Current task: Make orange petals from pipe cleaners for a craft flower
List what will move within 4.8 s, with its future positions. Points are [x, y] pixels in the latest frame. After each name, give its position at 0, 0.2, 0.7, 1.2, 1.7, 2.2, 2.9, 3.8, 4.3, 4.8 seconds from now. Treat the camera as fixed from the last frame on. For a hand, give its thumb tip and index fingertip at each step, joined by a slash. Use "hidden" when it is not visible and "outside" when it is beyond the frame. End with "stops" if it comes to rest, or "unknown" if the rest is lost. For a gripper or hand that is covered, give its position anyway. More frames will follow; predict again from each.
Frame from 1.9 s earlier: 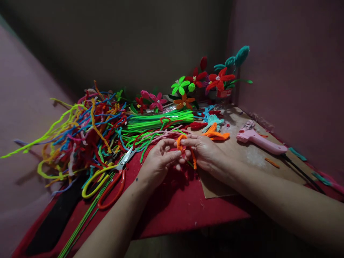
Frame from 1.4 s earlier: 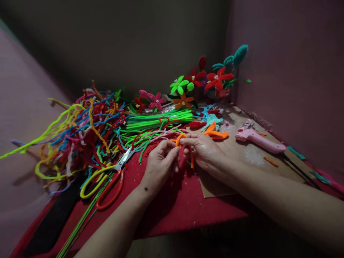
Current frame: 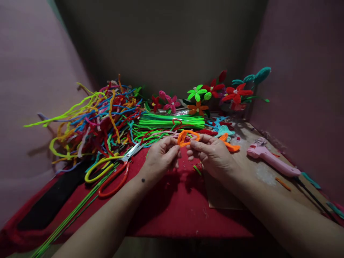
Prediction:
orange pipe cleaner petal: [187, 137] [188, 138] [189, 141] [190, 153] [191, 158] [191, 152] [193, 149] [191, 143] [189, 148] [190, 154]
left hand: [183, 147]/[181, 148] [184, 150]/[183, 151] [186, 151]/[188, 149] [189, 157]/[190, 156] [185, 157]/[184, 158] [190, 155]/[191, 153] [193, 158]/[180, 169] [186, 153]/[189, 152] [189, 154]/[189, 158] [191, 160]/[189, 161]
right hand: [191, 143]/[193, 143] [192, 141]/[194, 144] [185, 150]/[186, 151] [189, 142]/[189, 149] [189, 146]/[189, 150] [189, 143]/[188, 148] [191, 141]/[192, 144] [189, 147]/[190, 147] [193, 141]/[190, 142] [190, 146]/[192, 151]

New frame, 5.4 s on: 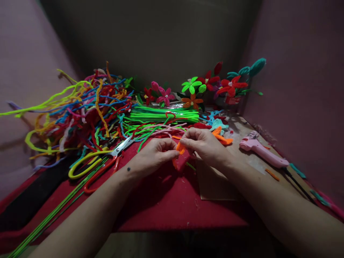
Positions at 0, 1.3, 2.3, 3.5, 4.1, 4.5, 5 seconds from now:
orange pipe cleaner petal: [180, 148] [177, 140] [179, 139] [172, 146] stops
left hand: [181, 153]/[179, 156] [179, 147]/[173, 143] [175, 140]/[176, 133] [180, 148]/[174, 153] [179, 145]/[174, 145] [175, 140]/[172, 145] [174, 140]/[171, 142]
right hand: [180, 140]/[183, 145] [177, 147]/[179, 144] [178, 146]/[183, 151] [176, 156]/[180, 161] [175, 155]/[180, 161] [176, 154]/[186, 160] [174, 154]/[183, 161]

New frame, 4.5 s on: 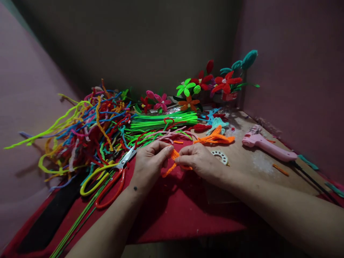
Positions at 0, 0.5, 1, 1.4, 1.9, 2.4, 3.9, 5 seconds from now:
orange pipe cleaner petal: [174, 156] [174, 155] [173, 156] [174, 157] [174, 156] [177, 150] [186, 137] [187, 134]
left hand: [175, 147]/[172, 152] [174, 147]/[171, 149] [177, 153]/[172, 157] [175, 149]/[173, 152] [176, 146]/[174, 151] [178, 151]/[178, 155] [192, 147]/[188, 154] [173, 136]/[170, 138]
right hand: [178, 161]/[188, 166] [176, 161]/[185, 167] [176, 162]/[184, 168] [175, 162]/[184, 166] [174, 160]/[182, 165] [178, 159]/[186, 163] [184, 139]/[184, 145] [185, 136]/[189, 146]

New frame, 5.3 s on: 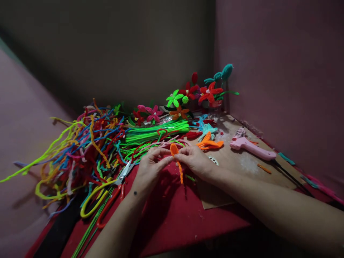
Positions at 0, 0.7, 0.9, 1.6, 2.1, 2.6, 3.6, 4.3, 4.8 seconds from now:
orange pipe cleaner petal: [175, 152] [172, 155] [172, 157] [171, 160] [174, 163] [173, 165] [174, 156] [176, 157] [179, 151]
left hand: [175, 157]/[173, 155] [174, 158]/[175, 155] [175, 160]/[176, 158] [176, 161]/[174, 163] [174, 156]/[174, 164] [173, 155]/[172, 162] [172, 163]/[171, 166] [172, 163]/[172, 165] [162, 158]/[162, 162]
right hand: [174, 156]/[181, 163] [174, 162]/[180, 167] [175, 166]/[181, 169] [174, 168]/[181, 173] [177, 170]/[182, 173] [176, 170]/[184, 174] [174, 161]/[181, 165] [176, 161]/[182, 164] [178, 156]/[185, 160]

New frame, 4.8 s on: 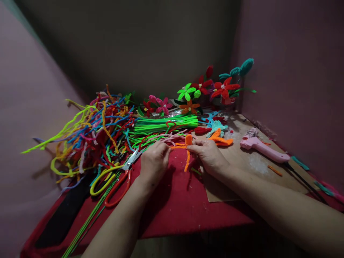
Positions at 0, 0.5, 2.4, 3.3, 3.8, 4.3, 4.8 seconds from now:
orange pipe cleaner petal: [188, 143] [191, 140] [190, 141] [189, 152] [187, 151] [183, 157] [186, 145]
scissors with yellow and red handles: [120, 173] [122, 172] [151, 169] [167, 166] [167, 168] [166, 167] [147, 163]
left hand: [170, 147]/[170, 152] [118, 179]/[117, 170] [144, 177]/[150, 154] [159, 174]/[170, 154] [160, 175]/[174, 156] [157, 173]/[168, 163] [147, 169]/[150, 160]
right hand: [187, 147]/[194, 152] [188, 144]/[190, 144] [191, 148]/[195, 146] [187, 155]/[190, 152] [189, 158]/[188, 156] [185, 157]/[188, 155] [186, 151]/[191, 150]

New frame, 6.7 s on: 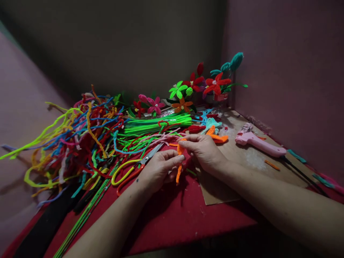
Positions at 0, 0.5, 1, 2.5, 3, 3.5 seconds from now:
orange pipe cleaner petal: [181, 150] [167, 139] [206, 129] [206, 137] stops
left hand: [184, 158]/[181, 165] [168, 148]/[165, 155] [203, 132]/[200, 134] [175, 144]/[175, 145] [166, 159]/[167, 159] [169, 161]/[171, 163]
right hand: [181, 140]/[182, 147] [182, 140]/[182, 138] [162, 194]/[166, 192] [154, 214]/[165, 202] unknown

